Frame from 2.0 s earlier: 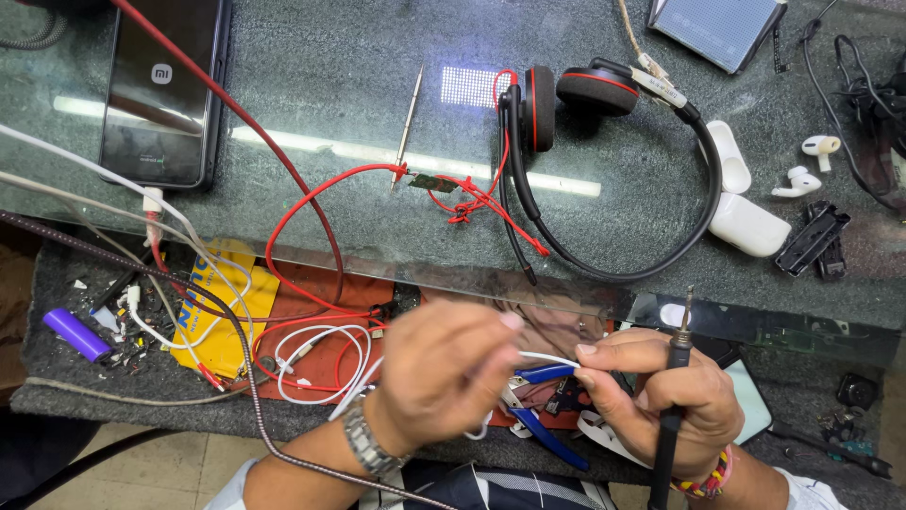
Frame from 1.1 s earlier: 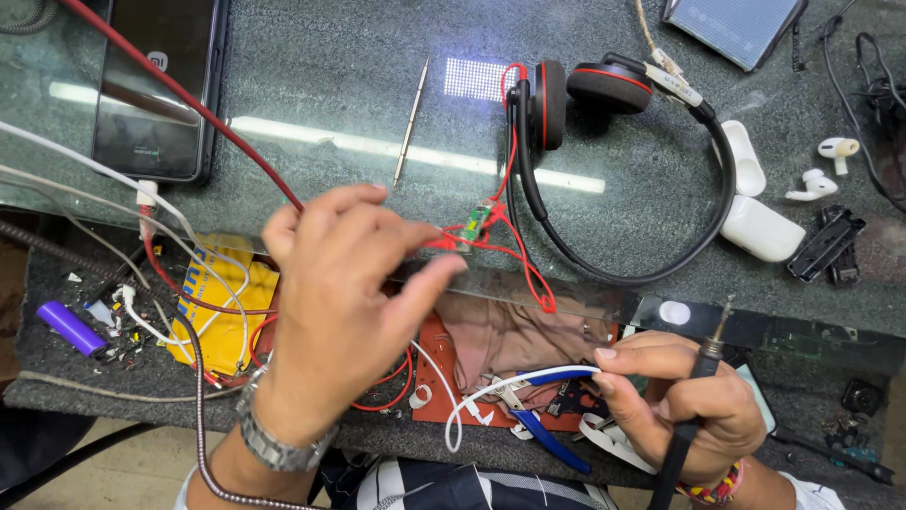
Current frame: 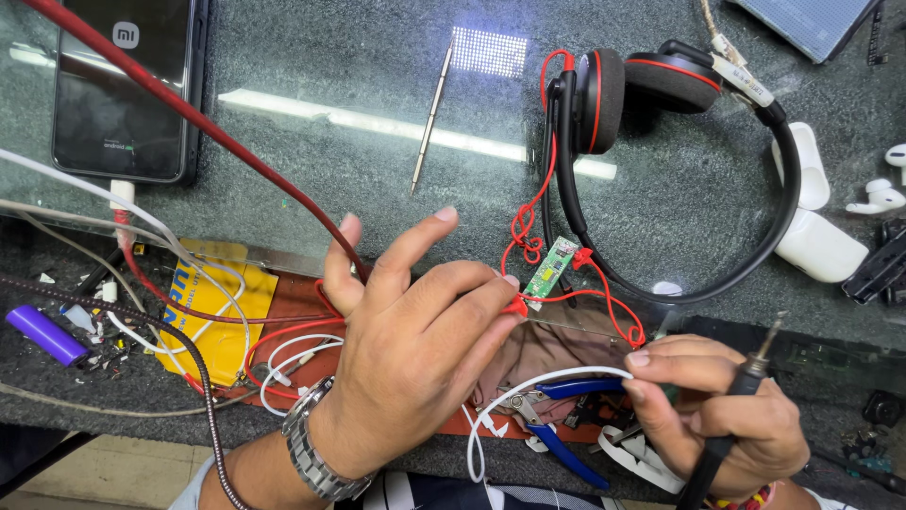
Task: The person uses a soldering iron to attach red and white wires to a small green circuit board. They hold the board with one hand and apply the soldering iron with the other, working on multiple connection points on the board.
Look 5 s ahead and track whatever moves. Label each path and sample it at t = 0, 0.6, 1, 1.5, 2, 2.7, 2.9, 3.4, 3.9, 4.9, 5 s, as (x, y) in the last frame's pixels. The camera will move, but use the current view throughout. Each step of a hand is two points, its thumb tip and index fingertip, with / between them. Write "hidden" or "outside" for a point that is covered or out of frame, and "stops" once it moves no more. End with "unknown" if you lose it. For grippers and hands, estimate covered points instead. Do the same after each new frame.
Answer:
black soldering iron: (723, 429) (700, 413) (670, 413) (665, 422) (673, 438) (686, 476) (688, 474) (679, 467) stops
small green circuit board: (549, 272) (554, 274) (568, 296) (578, 315) (583, 327) (609, 350) (610, 348) (606, 344) stops
thin white cable: (478, 419) (414, 506) stops
bright red cable: (515, 306) (523, 304) (550, 337) (563, 360) (569, 373) (572, 397) (583, 402) (573, 389) (554, 389) (572, 380) (576, 384)
left hand: (513, 322)/(511, 290) (513, 314)/(513, 303) (533, 347)/(536, 339) (542, 374)/(546, 365) (547, 387)/(551, 378) (571, 406)/(582, 372) (572, 410)/(585, 382) (565, 401)/(569, 376) (577, 413)/(578, 367) (565, 396)/(581, 369) (564, 397)/(577, 368)
right hand: (632, 383)/(701, 403) (605, 373)/(672, 382) (578, 353)/(653, 381) (578, 357)/(646, 393) (580, 374)/(652, 408) (597, 411)/(677, 447) (593, 409)/(667, 443) (589, 404)/(660, 437) (579, 407)/(650, 436) (583, 407)/(655, 444) (581, 406)/(658, 442)

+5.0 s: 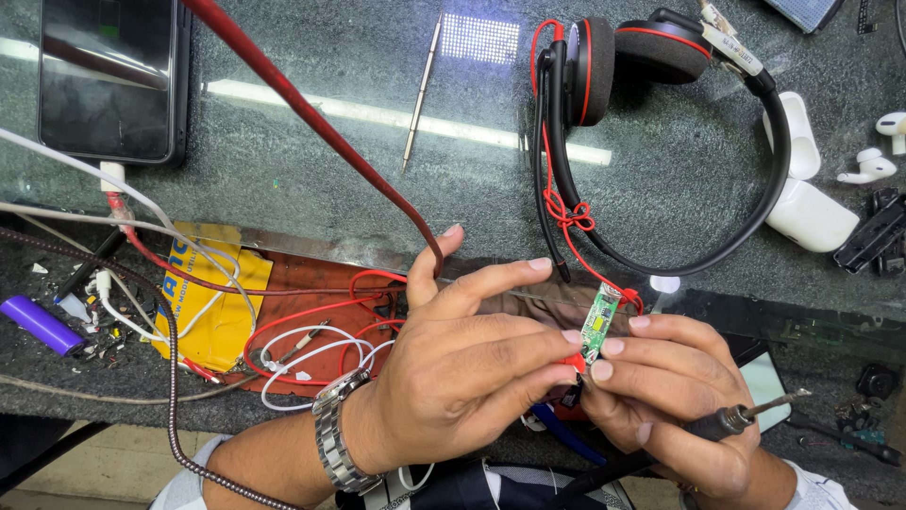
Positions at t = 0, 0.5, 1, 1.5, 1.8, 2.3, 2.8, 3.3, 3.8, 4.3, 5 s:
black soldering iron: (671, 442) (671, 443) (670, 434) (672, 436) (675, 432) (684, 421) (688, 408) (689, 400) (678, 388) (658, 388) (678, 374)
small green circuit board: (599, 322) (596, 323) (592, 317) (592, 320) (590, 321) (589, 327) (584, 325) (577, 323) (580, 299) (588, 298) (612, 288)
bright red cable: (573, 363) (575, 371) (571, 364) (569, 364) (569, 362) (571, 365) (571, 370) (570, 359) (572, 339) (563, 310) (504, 284)
left hand: (562, 376)/(574, 347) (565, 382)/(568, 361) (556, 372)/(564, 355) (554, 368)/(560, 355) (555, 368)/(560, 353) (552, 369)/(557, 357) (557, 376)/(563, 361) (558, 368)/(568, 351) (554, 346)/(565, 334) (544, 336)/(547, 306) (312, 355)/(279, 313)
right hand: (580, 387)/(656, 418) (579, 385)/(649, 416) (576, 376)/(654, 409) (586, 381)/(656, 421) (582, 379)/(650, 417) (593, 388)/(663, 399) (598, 375)/(666, 381) (600, 368)/(668, 367) (592, 345)/(666, 354) (587, 325)/(649, 358) (612, 314)/(673, 351)

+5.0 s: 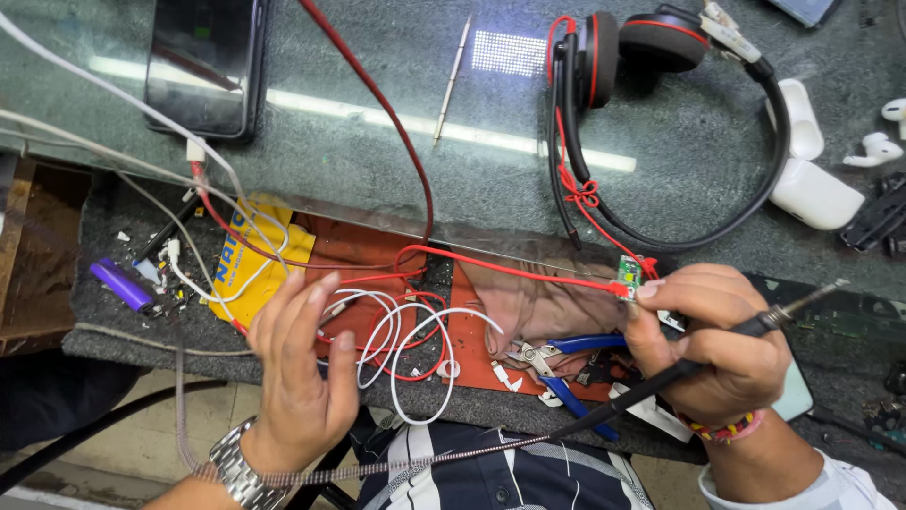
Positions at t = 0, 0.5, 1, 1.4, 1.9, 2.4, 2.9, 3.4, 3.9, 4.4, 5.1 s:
black soldering iron: (694, 363) (695, 373) (707, 382) (686, 385) (670, 377) (670, 379) (670, 380) (685, 375) stops
small green circuit board: (628, 279) (620, 290) (626, 296) (608, 297) (602, 284) (595, 284) (592, 292) (594, 298) stops
bright red cable: (524, 273) (516, 287) (525, 301) (522, 307) (501, 318) (499, 298) (498, 284) (498, 285) (497, 285) (492, 300) (497, 285)
left hand: (343, 335)/(316, 290) (342, 482)/(342, 468) (525, 403)/(536, 372) (583, 345)/(601, 295) (575, 334)/(592, 300) (565, 325)/(587, 304) (561, 322)/(576, 309) (566, 327)/(578, 319) (567, 328)/(578, 315) (558, 330)/(573, 311) (564, 323)/(578, 316)
right hand: (629, 305)/(688, 339) (620, 322)/(685, 348) (624, 331)/(685, 360) (607, 335)/(667, 360) (599, 324)/(659, 348) (595, 331)/(657, 346) (588, 335)/(647, 349) (592, 345)/(659, 368) (596, 339)/(657, 361) (593, 342)/(658, 367) (597, 347)/(660, 370)

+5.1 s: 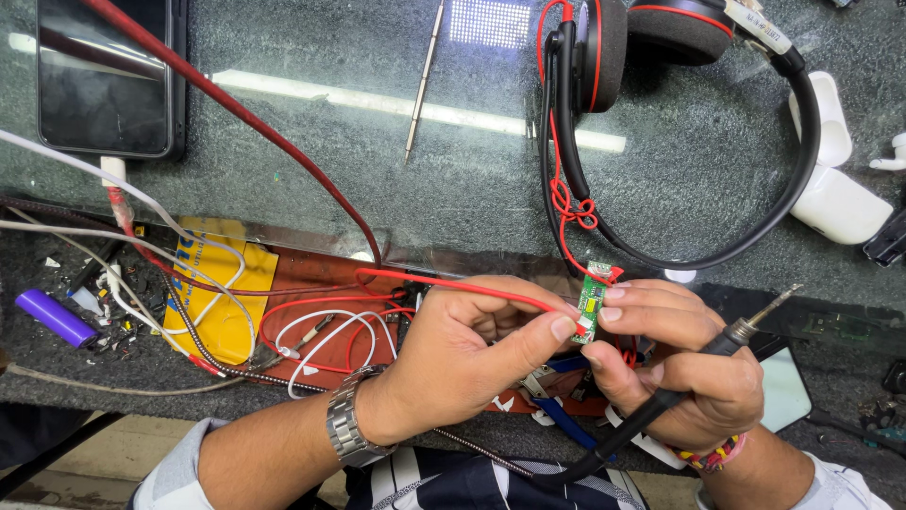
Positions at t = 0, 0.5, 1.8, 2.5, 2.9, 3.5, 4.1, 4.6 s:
black soldering iron: (685, 380) (704, 387) hidden (714, 383) (742, 396) (733, 395) (707, 390) (717, 399)
small green circuit board: (590, 302) (593, 294) (582, 282) (583, 286) (583, 281) stops
left hand: (557, 331)/(571, 320) (561, 327)/(577, 315) (550, 316)/(567, 302) (549, 319)/(569, 309) (548, 314)/(566, 304) stops
right hand: (591, 352)/(656, 376) (613, 365)/(674, 382) outside/(769, 471) (633, 377)/(682, 372) (781, 458)/(712, 344) (709, 386)/(694, 326) (659, 350)/(683, 329) (674, 364)/(682, 345)

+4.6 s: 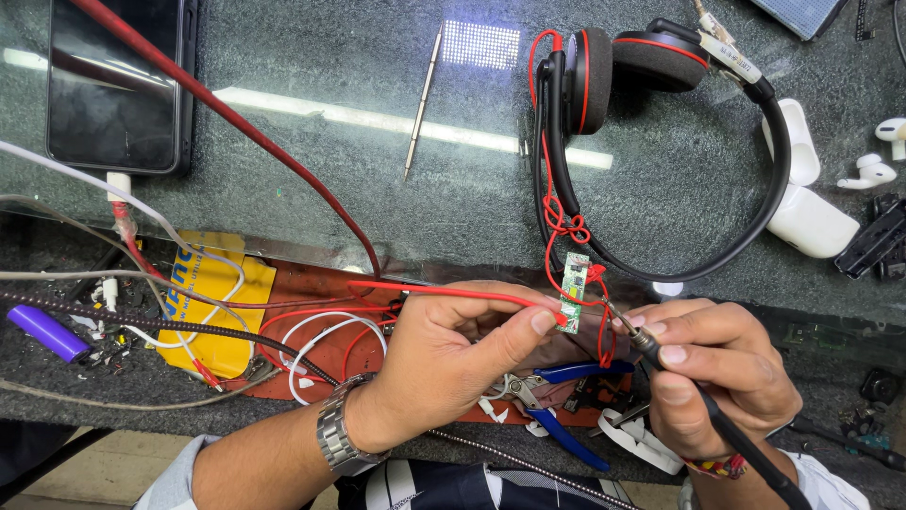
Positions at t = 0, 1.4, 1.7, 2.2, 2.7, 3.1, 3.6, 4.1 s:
black soldering iron: (705, 408) (768, 386) (729, 403) (721, 392) (717, 393) (718, 395) (717, 395) (776, 384)
small green circuit board: (572, 292) (564, 282) (556, 274) (563, 280) (578, 291) (583, 297) (581, 296) (579, 287)
bright red cable: (470, 293) (460, 277) (449, 264) (458, 278) (471, 302) stops
left hand: (539, 324)/(556, 310) (519, 303)/(543, 289) (505, 289)/(529, 282) (522, 305)/(543, 289) (536, 331)/(552, 310) (544, 343)/(556, 322) (542, 339)/(558, 318) (540, 333)/(555, 312)
right hand: (663, 375)/(670, 356) (775, 402)/(752, 327) (651, 365)/(722, 336) (638, 341)/(713, 329) (624, 347)/(705, 333) (632, 348)/(710, 336) (636, 347)/(704, 337) (867, 439)/(740, 333)

